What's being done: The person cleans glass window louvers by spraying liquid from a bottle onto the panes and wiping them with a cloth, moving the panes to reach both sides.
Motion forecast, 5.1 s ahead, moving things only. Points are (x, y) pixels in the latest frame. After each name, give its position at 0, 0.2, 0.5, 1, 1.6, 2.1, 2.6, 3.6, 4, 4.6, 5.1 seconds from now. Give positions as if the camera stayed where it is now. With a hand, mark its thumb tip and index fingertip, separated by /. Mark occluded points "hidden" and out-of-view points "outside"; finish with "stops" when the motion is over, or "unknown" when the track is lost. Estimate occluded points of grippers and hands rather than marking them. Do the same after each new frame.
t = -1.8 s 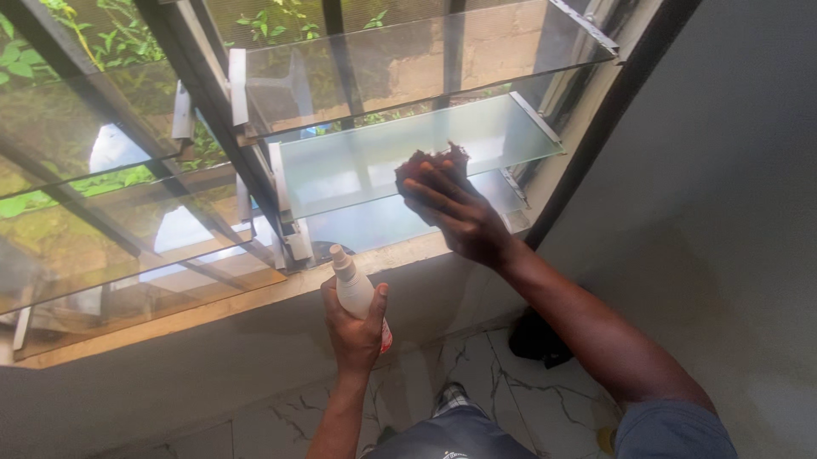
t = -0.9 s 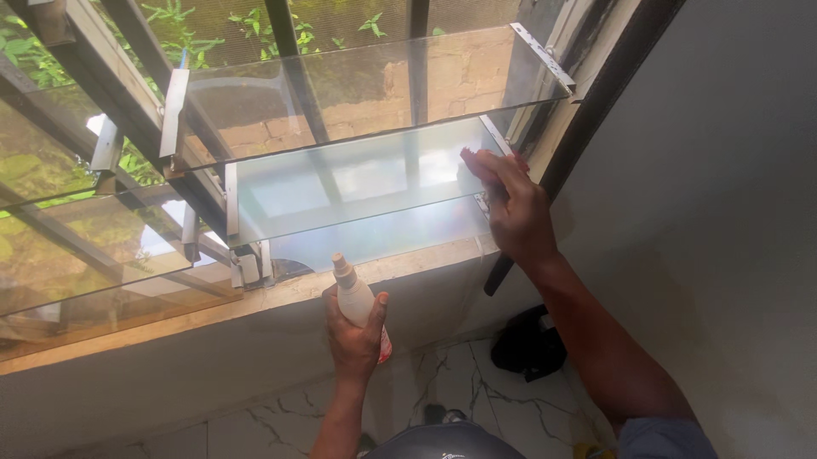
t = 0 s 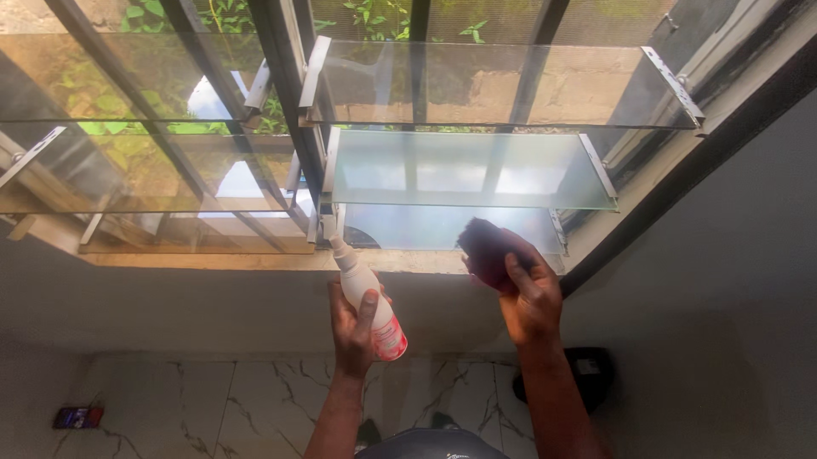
white spray bottle with pink label: (369, 303) (369, 308) (365, 290) (378, 260) (388, 212) (383, 221) (410, 204) (455, 185) (488, 187) (458, 231) (371, 236)
maroon cloth: (489, 252) (486, 274) (478, 296) (491, 295) (504, 284) (521, 275) (531, 282) (542, 294) (555, 300) (558, 307) (509, 294)
left hand: (371, 292)/(359, 270) (360, 296)/(328, 247) (367, 278)/(313, 213) (375, 222)/(324, 164) (376, 166)/(327, 129) (371, 183)/(314, 141) (397, 158)/(345, 126) (453, 135)/(413, 102) (494, 132)/(449, 90) (469, 193)/(426, 138) (382, 205)/(337, 159)
right hand: (510, 255)/(498, 234) (503, 269)/(486, 251) (496, 291)/(478, 273) (512, 293)/(496, 274) (527, 283)/(506, 259) (548, 274)/(536, 253) (559, 285)/(550, 263) (567, 295)/(556, 274) (579, 303)/(571, 279) (582, 310)/(576, 288) (531, 293)/(515, 271)

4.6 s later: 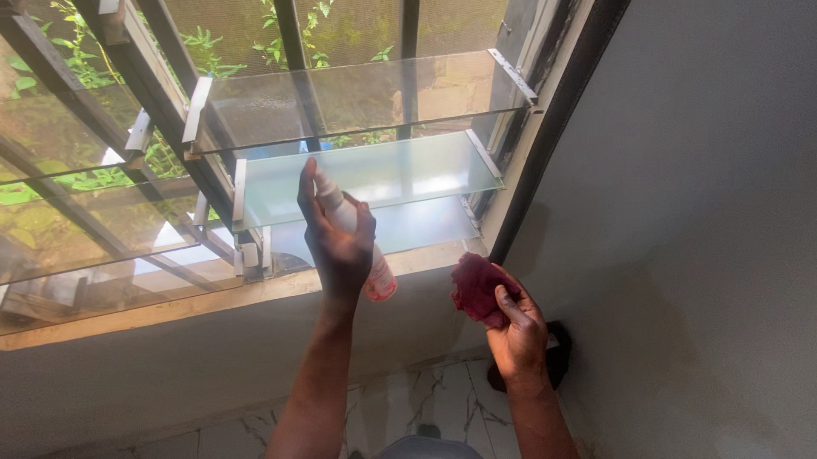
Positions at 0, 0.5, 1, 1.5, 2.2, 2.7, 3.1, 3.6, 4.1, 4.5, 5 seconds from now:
white spray bottle with pink label: (356, 240) (271, 263) (243, 263) (262, 257) (338, 227) (349, 231) (293, 288) (334, 275) (372, 226) (442, 207) (440, 212)
maroon cloth: (481, 289) (430, 288) (393, 262) (394, 266) (434, 268) (457, 213) (405, 188) (462, 206) (483, 214) (518, 214) (521, 217)
left hand: (360, 203)/(301, 162) (284, 232)/(222, 197) (251, 229)/(180, 206) (265, 217)/(198, 189) (336, 180)/(284, 146) (354, 187)/(298, 149) (312, 290)/(263, 258) (347, 253)/(283, 209) (375, 187)/(317, 140) (440, 168)/(391, 127) (438, 181)/(385, 139)
right hand: (501, 287)/(493, 268) (449, 282)/(431, 265) (413, 258)/(392, 238) (414, 261)/(397, 240) (453, 265)/(440, 245) (484, 211)/(480, 188) (430, 183)/(404, 157) (484, 211)/(483, 184) (508, 217)/(497, 193) (546, 217)/(535, 196) (549, 218)/(535, 197)

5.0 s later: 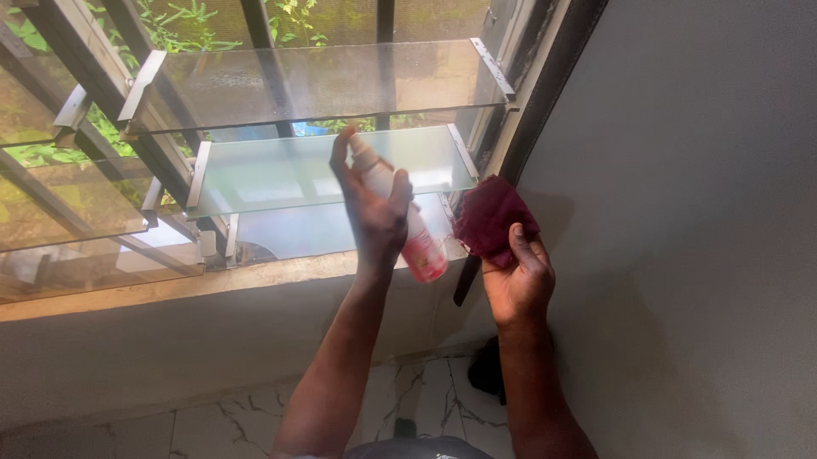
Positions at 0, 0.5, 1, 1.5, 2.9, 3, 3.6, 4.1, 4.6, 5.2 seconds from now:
white spray bottle with pink label: (398, 210) (274, 270) (255, 259) (262, 255) (245, 263) stops
maroon cloth: (493, 221) (428, 204) (379, 212) (369, 215) (458, 126) (439, 127) (431, 130) (484, 129) (418, 132) (361, 144)
left hand: (404, 177)/(351, 129) (293, 272)/(246, 246) (273, 258)/(234, 236) (278, 264)/(239, 243) (259, 127)/(285, 138) (265, 128)/(287, 142) (257, 124)/(286, 138) (256, 123)/(284, 140) (262, 126)/(286, 155) (187, 177)/(171, 137)
right hand: (520, 224)/(509, 200) (452, 207)/(440, 181) (402, 213)/(393, 192) (391, 216)/(384, 194) (468, 120)/(476, 97) (453, 127)/(452, 105) (444, 128)/(445, 108) (516, 130)/(506, 106) (441, 132)/(436, 113) (389, 134)/(388, 118)

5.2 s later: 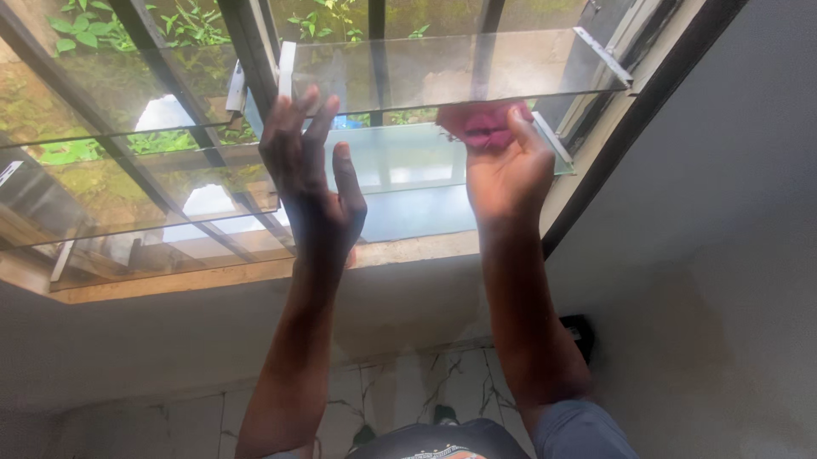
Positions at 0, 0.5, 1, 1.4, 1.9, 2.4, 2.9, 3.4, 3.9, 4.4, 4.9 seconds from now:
maroon cloth: (483, 124) (481, 122) (416, 129) (358, 134) (367, 130) (441, 121) (551, 113) (587, 110) (510, 122) (381, 132) (394, 149)
left hand: (333, 147)/(334, 106) (330, 163)/(332, 108) (304, 170)/(284, 104) (307, 165)/(280, 101) (299, 160)/(290, 107) (302, 180)/(290, 112) (300, 168)/(296, 117) (297, 175)/(296, 120) (285, 179)/(273, 111) (281, 180)/(279, 111) (282, 176)/(290, 111)
right hand: (515, 115)/(516, 99) (484, 124)/(497, 92) (422, 136)/(429, 107) (357, 138)/(354, 120) (393, 129)/(384, 115) (466, 122)/(458, 107) (575, 107)/(575, 93) (595, 117)/(598, 96) (516, 126)/(524, 105) (392, 140)/(392, 112) (420, 162)/(421, 132)

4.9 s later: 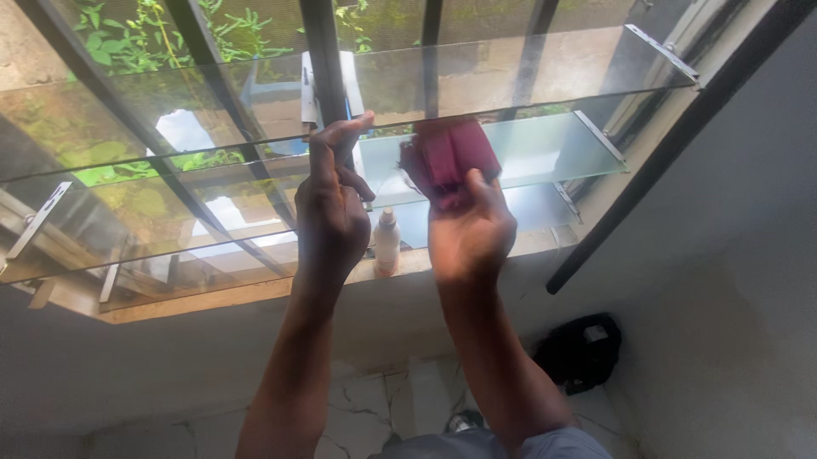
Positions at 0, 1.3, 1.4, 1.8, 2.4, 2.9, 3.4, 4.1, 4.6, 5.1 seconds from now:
maroon cloth: (449, 158) (482, 127) (499, 121) (546, 113) hidden hidden (587, 31) (631, 116) (612, 120) (509, 159)
left hand: (342, 191)/(355, 127) (470, 155)/(456, 109) (473, 155)/(455, 111) (468, 156)/(447, 118) (558, 144)/(558, 90) (547, 151)/(559, 100) (545, 154)/(556, 102) (545, 153)/(557, 101) (562, 144)/(544, 78) (573, 159)/(536, 89)
right hand: (478, 169)/(476, 140) (568, 111)/(491, 89) (586, 102)/(507, 75) (619, 98)/(582, 61) (611, 85)/(575, 54) (631, 73)/(611, 43) (609, 67)/(611, 45) (668, 124)/(660, 100) (643, 121)/(641, 97) (538, 132)/(510, 116)

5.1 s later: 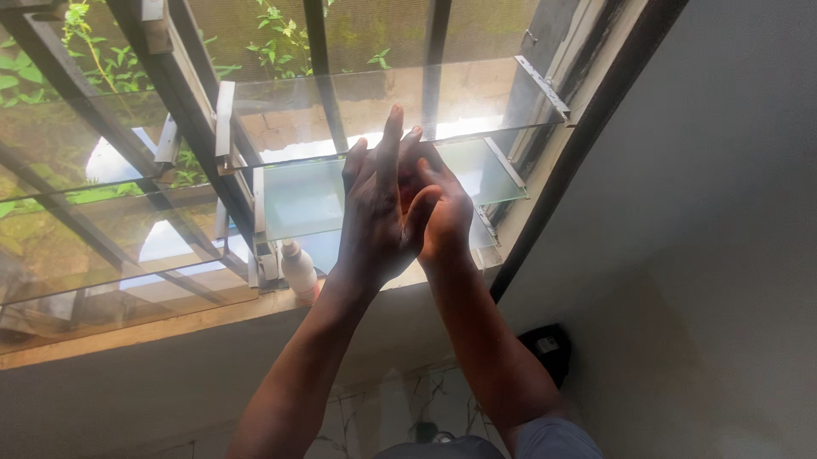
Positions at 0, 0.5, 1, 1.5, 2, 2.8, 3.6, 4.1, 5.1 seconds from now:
maroon cloth: (408, 189) (400, 184) (426, 142) (451, 103) (475, 66) hidden hidden (342, 72) (265, 82)
left hand: (433, 196)/(402, 128) (428, 190)/(391, 120) (432, 184)/(393, 122) (434, 193)/(407, 139) (353, 194)/(325, 152) (313, 205)/(296, 167) (314, 207)/(299, 169) (311, 205)/(289, 166) (309, 208)/(290, 166)
right hand: (433, 163)/(406, 147) (428, 156)/(402, 148) (519, 126)/(504, 99) (540, 96)/(520, 72) (532, 82)/(527, 43) (463, 111)/(465, 81) (353, 106)/(412, 75) (344, 112)/(347, 90) (335, 170)/(309, 154)

